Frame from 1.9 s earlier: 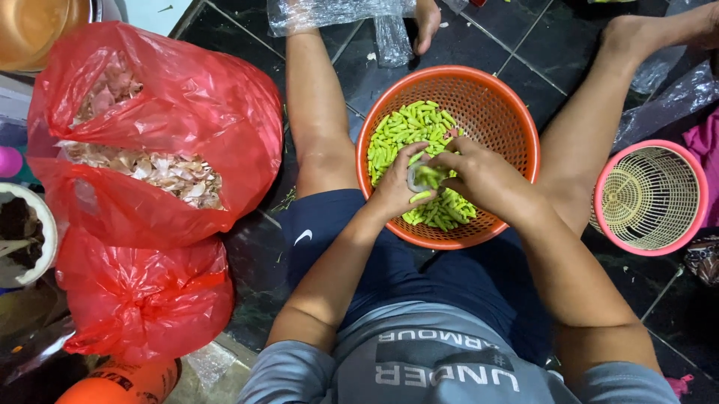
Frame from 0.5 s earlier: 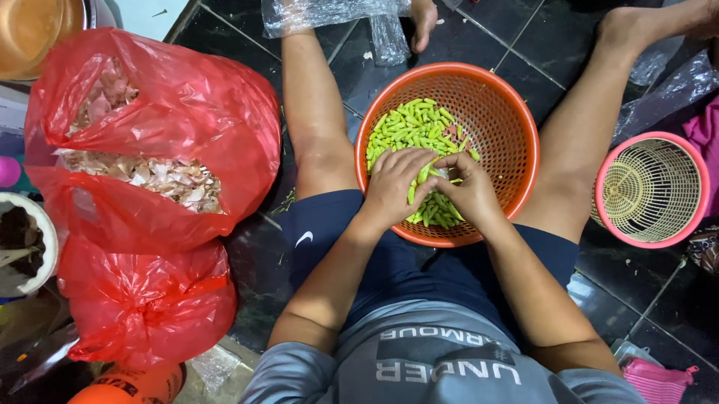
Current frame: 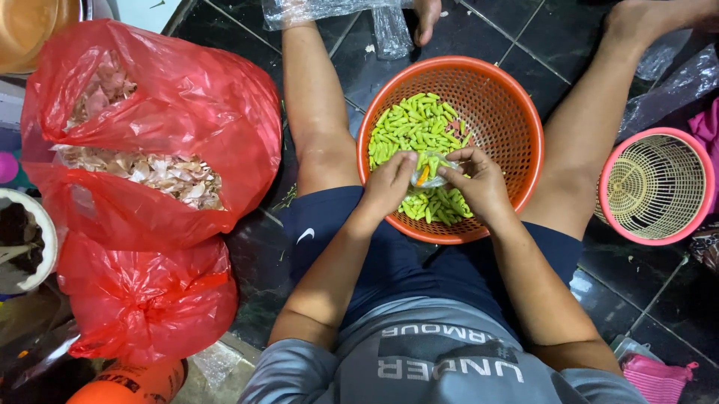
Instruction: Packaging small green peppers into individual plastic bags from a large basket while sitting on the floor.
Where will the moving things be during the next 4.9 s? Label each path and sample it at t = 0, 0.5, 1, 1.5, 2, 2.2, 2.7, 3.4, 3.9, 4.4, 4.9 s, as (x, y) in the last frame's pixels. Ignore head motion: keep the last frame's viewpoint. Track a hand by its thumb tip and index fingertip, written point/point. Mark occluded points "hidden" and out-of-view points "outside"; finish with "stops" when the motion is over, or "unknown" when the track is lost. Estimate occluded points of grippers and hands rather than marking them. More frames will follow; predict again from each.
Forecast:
handful of green peppers: hidden hidden hidden hidden hidden hidden hidden hidden (454, 197) (480, 184) (440, 165)
left hand: (412, 156)/(417, 154) (424, 167)/(419, 157) (415, 158)/(418, 153) (431, 176)/(418, 167) (420, 173)/(409, 141) (414, 158)/(417, 127) (422, 169)/(420, 161) (416, 156)/(413, 157) stops
right hand: (440, 170)/(450, 159) (445, 168)/(452, 160) (434, 164)/(452, 136) (440, 166)/(443, 160) (450, 162)/(453, 157) (451, 161)/(455, 156) (462, 155)/(465, 150) (442, 177)/(463, 159) (438, 205)/(448, 180) (474, 193)/(469, 173) (446, 170)/(437, 154)

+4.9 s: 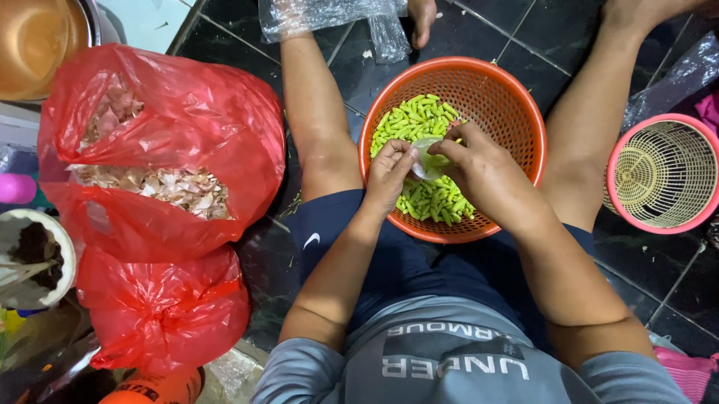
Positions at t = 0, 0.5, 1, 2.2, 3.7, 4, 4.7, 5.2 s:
clear plastic bag: (427, 159) (420, 156) (421, 154) (433, 168) (459, 188) (410, 135) (436, 190) (434, 205)
left hand: (414, 151)/(413, 151) (409, 147)/(408, 147) (408, 145)/(406, 145) (447, 185)/(443, 159) (437, 159)/(468, 172) (402, 139)/(431, 140) (450, 209)/(447, 157) (425, 176)/(399, 141)
right hand: (446, 166)/(436, 151) (434, 174)/(412, 161) (444, 157)/(424, 145) (452, 170)/(452, 164) (440, 152)/(431, 157) (451, 163)/(434, 162) (424, 191)/(427, 180) (449, 198)/(440, 194)

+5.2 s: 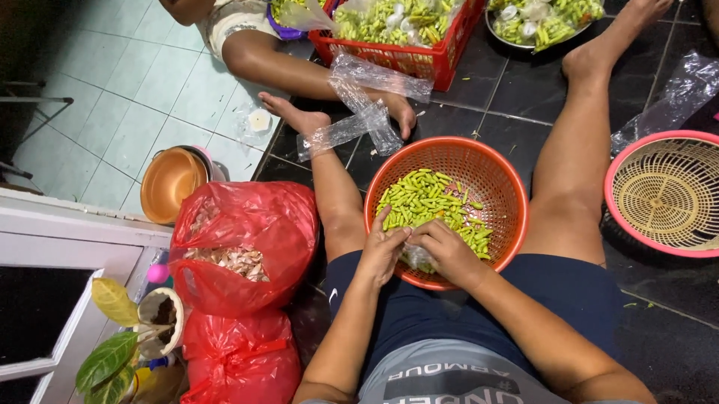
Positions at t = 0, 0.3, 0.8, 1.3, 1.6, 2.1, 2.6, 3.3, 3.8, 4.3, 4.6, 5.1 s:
clear plastic bag: (417, 254) (408, 253) (426, 252) (422, 253) (425, 250) (377, 96) hidden hidden hidden hidden hidden hidden
clear plastic bag: (338, 131) (338, 131) (338, 131) (338, 131) (338, 131) (338, 131) (344, 133) (352, 134) (461, 188) (453, 204) (435, 183) (448, 192)
left hand: (408, 231)/(389, 209) (408, 236)/(394, 205) (420, 243)/(426, 228) (415, 242)/(414, 224) (421, 239)/(412, 215) (370, 80)/(364, 72) (341, 136)/(326, 122) (348, 158)/(350, 157) (435, 218)/(436, 214) (442, 208)/(444, 193) (436, 204)/(433, 194) (423, 208)/(423, 212)
right hand: (419, 244)/(409, 241) (416, 243)/(412, 210) (420, 243)/(424, 234) (429, 245)/(422, 236) (421, 245)/(418, 232) (440, 225)/(438, 208) (434, 231)/(433, 215) (429, 224)/(428, 210) (460, 193)/(455, 187) (465, 198)/(453, 192) (438, 219)/(448, 183) (444, 217)/(437, 213)

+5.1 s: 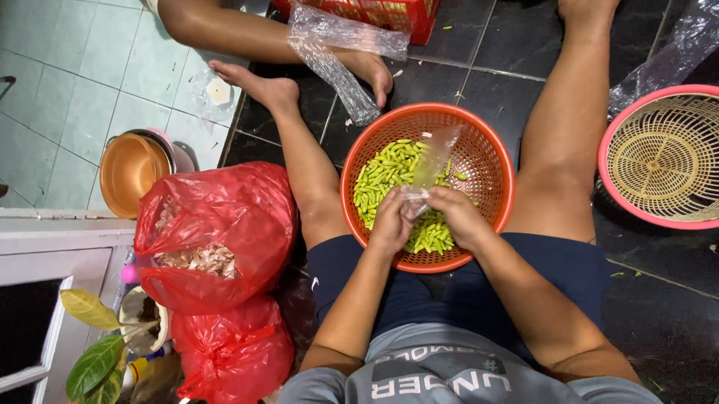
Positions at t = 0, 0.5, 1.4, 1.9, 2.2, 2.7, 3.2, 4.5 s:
clear plastic bag: (430, 168) (406, 183) (406, 198) (407, 200) (412, 195) (406, 205) (409, 223) (341, 187)
left hand: (404, 188)/(405, 192) (421, 222)/(407, 208) (401, 208)/(397, 195) (395, 203)/(390, 187) (414, 219)/(411, 197) (408, 213)/(406, 206) (420, 251)/(415, 193) (383, 196)/(355, 160)
right hand: (427, 198)/(419, 194) (418, 213)/(419, 201) (420, 198)/(419, 204) (407, 227)/(412, 200) (434, 205)/(435, 183) (422, 217)/(415, 219) (425, 226)/(421, 213) (393, 192)/(393, 166)

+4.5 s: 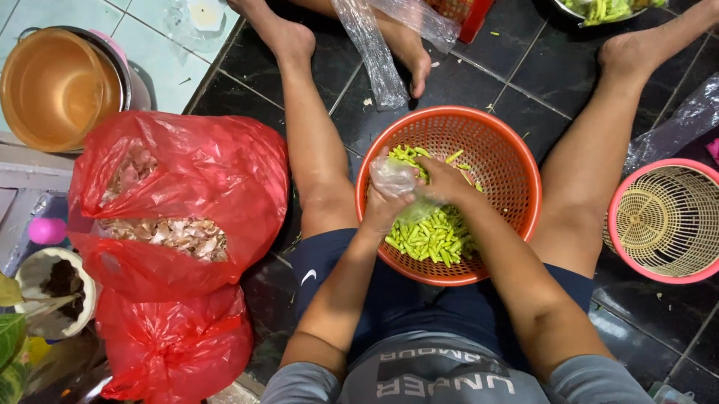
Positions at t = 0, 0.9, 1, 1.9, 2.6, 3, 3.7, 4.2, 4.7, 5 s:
clear plastic bag: (399, 185) (419, 197) (416, 197) (419, 200) (422, 206) (425, 199) stops
handful of green peppers: (425, 171) (458, 191) (444, 197) (418, 201) hidden hidden hidden hidden hidden hidden
left hand: (417, 199)/(384, 150) (436, 218)/(411, 164) (439, 219)/(413, 164) (441, 215)/(414, 164) (429, 210)/(429, 171) (427, 199)/(418, 189) (416, 191)/(416, 182) stops
right hand: (411, 192)/(411, 163) (445, 205)/(433, 178) (443, 212)/(423, 188) (430, 203)/(408, 192) (433, 200)/(432, 187) (440, 202)/(443, 194) (452, 183)/(458, 178) (435, 216)/(452, 195) (461, 214)/(456, 204) (464, 208)/(462, 195)

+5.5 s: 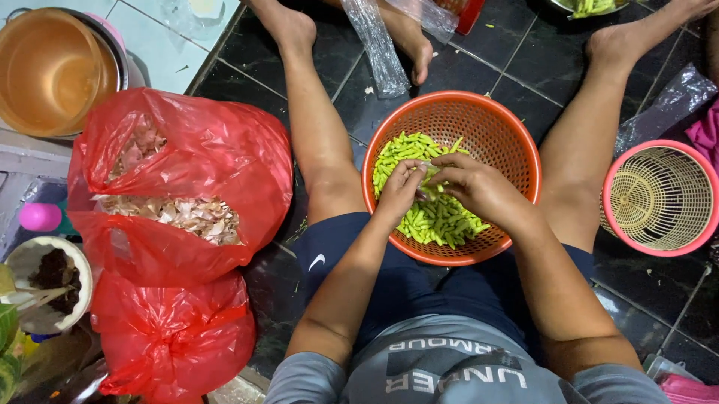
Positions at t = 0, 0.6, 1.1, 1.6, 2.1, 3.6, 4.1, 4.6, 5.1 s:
clear plastic bag: (426, 180) (425, 184) (429, 179) (432, 179) (432, 178) (438, 192) (433, 185) stops
handful of green peppers: hidden hidden hidden hidden hidden hidden hidden (463, 197) (469, 174)
left hand: (425, 167)/(424, 164) (416, 165)/(420, 163) (416, 163)/(420, 162) (431, 186)/(428, 165) (416, 173)/(411, 156) (431, 188)/(431, 172) (420, 176)/(420, 164) stops
right hand: (443, 188)/(431, 183) (439, 179)/(426, 178) (447, 175)/(449, 151) (442, 176)/(449, 165) (443, 179)/(454, 168) (442, 191)/(452, 187) (442, 194)/(447, 176) (453, 208)/(451, 200) (458, 183)/(457, 173)

